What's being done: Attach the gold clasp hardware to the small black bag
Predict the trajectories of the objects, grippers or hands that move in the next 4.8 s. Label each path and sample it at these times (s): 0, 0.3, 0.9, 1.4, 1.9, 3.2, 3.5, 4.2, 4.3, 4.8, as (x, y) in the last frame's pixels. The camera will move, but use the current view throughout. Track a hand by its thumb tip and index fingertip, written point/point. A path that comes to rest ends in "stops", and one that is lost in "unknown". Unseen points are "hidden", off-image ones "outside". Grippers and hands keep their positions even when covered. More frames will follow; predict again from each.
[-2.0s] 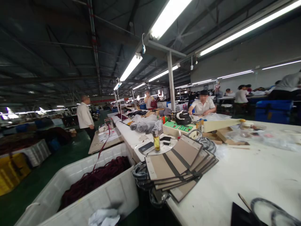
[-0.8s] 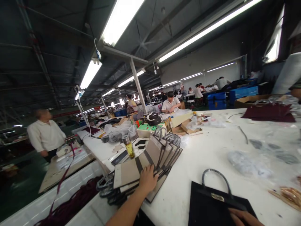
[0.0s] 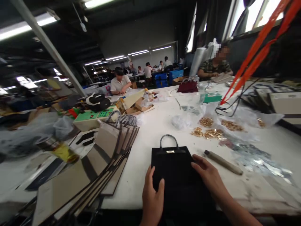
small black bag with handle: (178, 181) (183, 177) (185, 171) (181, 165) (177, 158) (176, 175) (176, 175) (178, 163) (177, 169) (182, 168)
small gold clasp piece: (195, 133) (195, 133) (193, 131) (193, 128) (172, 151) (162, 153) (162, 152) (160, 146) (161, 148) (155, 147)
left hand: (158, 178)/(152, 167) (161, 166)/(153, 158) (167, 155)/(166, 149) unknown
right hand: (190, 162)/(191, 155) (196, 151)/(194, 148) (195, 134)/(195, 135) (194, 130)/(193, 131) (169, 153)/(172, 150) (162, 152)/(165, 156) (162, 151)/(165, 156) (161, 151)/(163, 148) (168, 155)/(168, 150) (195, 135)/(194, 134)

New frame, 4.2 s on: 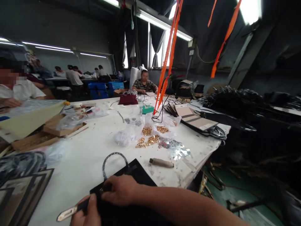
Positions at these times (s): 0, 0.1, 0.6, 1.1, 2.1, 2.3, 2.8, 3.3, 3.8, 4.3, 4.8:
small black bag with handle: (129, 201) (129, 210) (134, 205) (130, 193) (127, 201) (127, 204) (139, 210) (144, 217) (142, 220) stops
small gold clasp piece: (102, 190) (103, 191) (91, 199) hidden hidden hidden hidden hidden hidden hidden hidden
small gold clasp piece: hidden hidden (143, 148) (143, 149) (133, 190) (130, 190) (132, 170) (136, 170) (139, 171) stops
right hand: (103, 198)/(107, 189) (115, 197)/(115, 188) (143, 151)/(143, 150) (143, 150)/(143, 151) (134, 194)/(128, 195) (132, 191)/(127, 194) (133, 172)/(132, 173) (138, 170)/(137, 171) (140, 173)/(140, 174) stops

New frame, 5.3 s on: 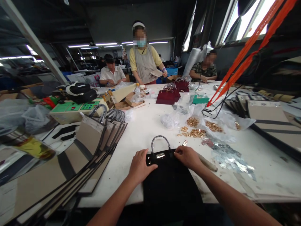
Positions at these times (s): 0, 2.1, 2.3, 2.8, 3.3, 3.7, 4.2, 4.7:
small gold clasp piece: hidden (190, 143) (153, 180) (168, 157) (168, 159) (166, 164) (168, 159) (165, 160)
left hand: (155, 163)/(149, 149) (150, 158)/(154, 161) stops
right hand: (177, 154)/(176, 154) (190, 145)/(188, 142) (156, 176)/(155, 172) (169, 157)/(168, 153) (170, 158)/(167, 157) (169, 163)/(165, 164) (171, 160)/(168, 161) (169, 159)/(168, 163)

